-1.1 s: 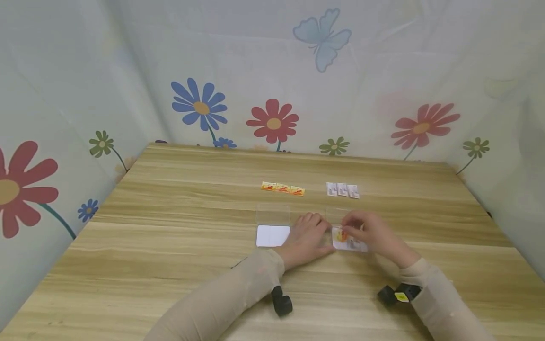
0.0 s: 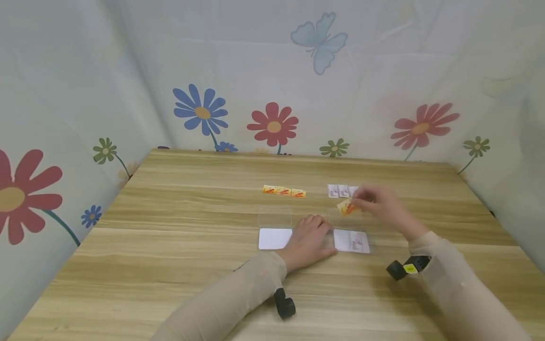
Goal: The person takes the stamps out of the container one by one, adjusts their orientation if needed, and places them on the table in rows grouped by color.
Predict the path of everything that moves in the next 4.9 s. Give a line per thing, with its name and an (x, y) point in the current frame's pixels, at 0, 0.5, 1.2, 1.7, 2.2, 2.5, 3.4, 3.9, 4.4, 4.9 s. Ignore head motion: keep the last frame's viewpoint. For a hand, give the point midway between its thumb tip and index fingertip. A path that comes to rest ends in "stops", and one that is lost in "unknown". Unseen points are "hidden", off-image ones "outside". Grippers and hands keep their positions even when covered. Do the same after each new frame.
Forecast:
yellow and red stamp: (346, 207) (340, 191) (328, 186) (319, 189) (314, 192) stops
right hand: (343, 201) (338, 186) (328, 183) (320, 186) (315, 188) (315, 190) (315, 191) (319, 186) (326, 184) (332, 190)

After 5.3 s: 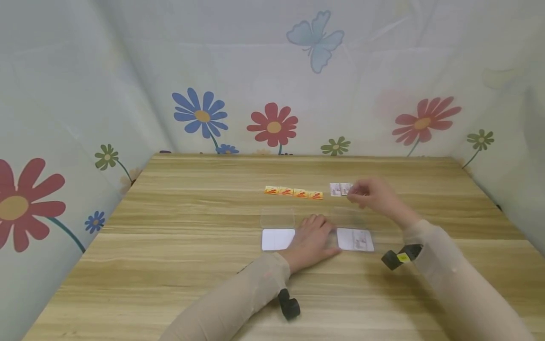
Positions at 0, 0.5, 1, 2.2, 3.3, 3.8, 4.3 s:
white and pink stamp: (360, 242) (360, 242) (360, 242) (360, 242) (361, 241) (360, 237) (362, 230)
right hand: (341, 197) (346, 208) (351, 217) (356, 230) (356, 231) (356, 226) (359, 219)

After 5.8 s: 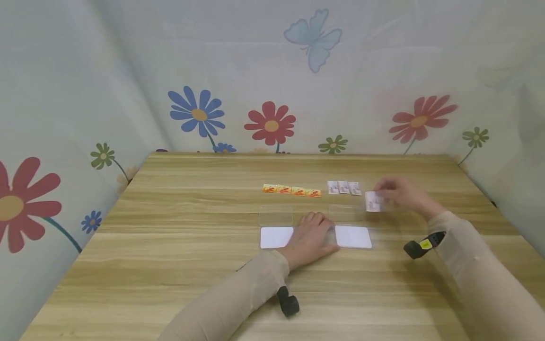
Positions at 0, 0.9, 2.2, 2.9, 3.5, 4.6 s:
white and pink stamp: (373, 202) (374, 189) (370, 186) (367, 189) stops
right hand: (367, 192) (367, 180) (363, 177) (360, 182) (360, 182) (366, 177)

